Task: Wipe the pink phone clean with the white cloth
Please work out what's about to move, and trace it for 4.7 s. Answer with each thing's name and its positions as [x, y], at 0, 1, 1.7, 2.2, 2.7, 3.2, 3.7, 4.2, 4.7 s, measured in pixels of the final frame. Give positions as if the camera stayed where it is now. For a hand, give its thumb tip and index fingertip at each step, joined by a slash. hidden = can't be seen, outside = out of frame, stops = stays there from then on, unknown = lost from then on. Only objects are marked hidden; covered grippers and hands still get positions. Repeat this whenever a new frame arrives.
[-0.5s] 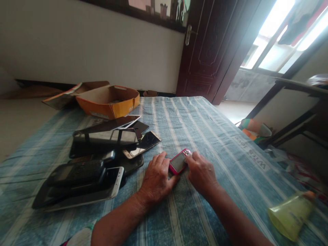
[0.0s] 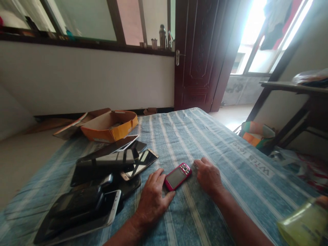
pink phone: [178, 176] [186, 167] [195, 163] [192, 165] [193, 164] [193, 163] [189, 159] [180, 148] [171, 140]
white cloth: [195, 167] [198, 162] [203, 156] stops
left hand: [170, 191]/[168, 177] [188, 167]/[180, 158] [194, 169]/[192, 159] [193, 173]/[190, 161] [192, 171]/[190, 159] [193, 169]/[189, 157] [191, 166]/[187, 155] [183, 154]/[178, 147] [175, 146]/[170, 140]
right hand: [202, 168]/[195, 168] [201, 162]/[195, 159] [201, 157]/[198, 153] stops

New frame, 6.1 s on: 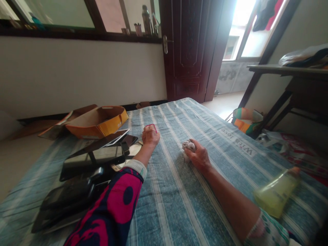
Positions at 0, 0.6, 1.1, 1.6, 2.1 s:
white cloth: [188, 147] [186, 152] [185, 154] [186, 153] [190, 158]
left hand: [157, 133]/[154, 129] [161, 136]/[157, 132] [176, 159]/[175, 151] [177, 173]/[177, 162] [182, 179]/[183, 167]
right hand: [185, 148]/[187, 141] [182, 151]/[186, 142] [181, 152]/[183, 150] [183, 153]/[186, 151] [190, 149]/[199, 144]

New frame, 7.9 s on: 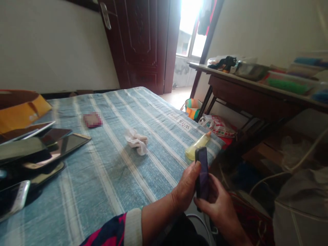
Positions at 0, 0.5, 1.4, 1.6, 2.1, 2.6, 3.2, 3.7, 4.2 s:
black touchscreen smartphone: [202, 174] [193, 178] [191, 177] [191, 176] [191, 177] [191, 177] [191, 176] [194, 178] [194, 178]
left hand: [198, 161]/[208, 163] [182, 154]/[204, 163] [179, 153]/[202, 162] [178, 152]/[201, 162] [179, 153]/[202, 164] [179, 153]/[203, 164] [178, 154]/[202, 167] [182, 157]/[204, 170] [184, 157]/[205, 170]
right hand: [195, 197]/[203, 173] [200, 157]/[199, 152] [203, 157]/[197, 157] [203, 166]/[200, 161] [198, 172]/[200, 162] [206, 166]/[201, 162] [203, 176]/[206, 165] [187, 200]/[207, 170] [188, 198]/[207, 170]

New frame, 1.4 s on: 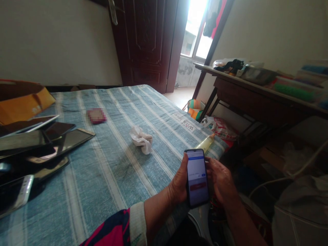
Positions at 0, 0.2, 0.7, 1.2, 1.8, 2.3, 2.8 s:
left hand: [185, 153]/[208, 163] [184, 153]/[207, 164] [185, 153]/[208, 165] [185, 153]/[209, 165] [184, 154]/[208, 168] [188, 157]/[209, 171] [190, 157]/[211, 172]
right hand: [210, 159]/[202, 158] [210, 167]/[205, 162] [204, 174]/[205, 164] [213, 168]/[206, 164] [208, 177]/[210, 167] [191, 201]/[212, 172] [193, 199]/[212, 171]

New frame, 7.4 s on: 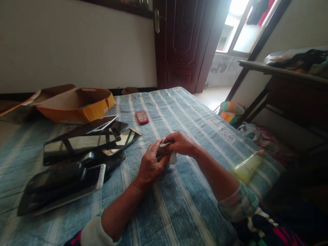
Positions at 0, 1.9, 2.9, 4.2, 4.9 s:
white cloth: [168, 151] [177, 146] [160, 132] [150, 121] [150, 121]
yellow spray bottle: [248, 167] [244, 163] [177, 133] [172, 147] [171, 148]
left hand: [169, 153]/[164, 140] [175, 151]/[176, 141] [160, 136]/[159, 128] [149, 124]/[142, 114] [145, 124]/[140, 113]
right hand: [166, 149]/[161, 149] [239, 146]/[247, 140] [178, 126]/[192, 103] [168, 130]/[166, 110] [168, 129]/[167, 110]

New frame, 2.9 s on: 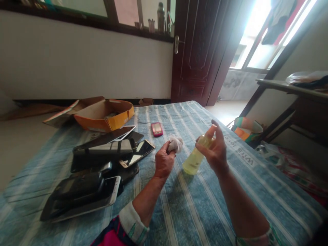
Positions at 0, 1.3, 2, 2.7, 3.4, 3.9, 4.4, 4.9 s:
white cloth: [175, 145] [167, 135] [167, 135] [168, 136] [186, 154] [189, 161] [184, 166] [179, 162]
yellow spray bottle: [198, 153] [192, 169] [192, 170] [195, 169] [275, 168] [285, 191] [265, 191] [265, 191]
left hand: [175, 150]/[174, 141] [167, 138]/[162, 128] [164, 138]/[160, 127] [166, 139]/[162, 129] [185, 154]/[185, 150] [190, 162]/[189, 158] [184, 168]/[183, 164] [179, 166]/[178, 160]
right hand: [197, 144]/[212, 121] [186, 146]/[185, 127] [186, 145]/[186, 126] [191, 142]/[195, 124] [284, 145]/[302, 145] [308, 185]/[305, 193] [253, 188]/[250, 177] [178, 171]/[174, 161]

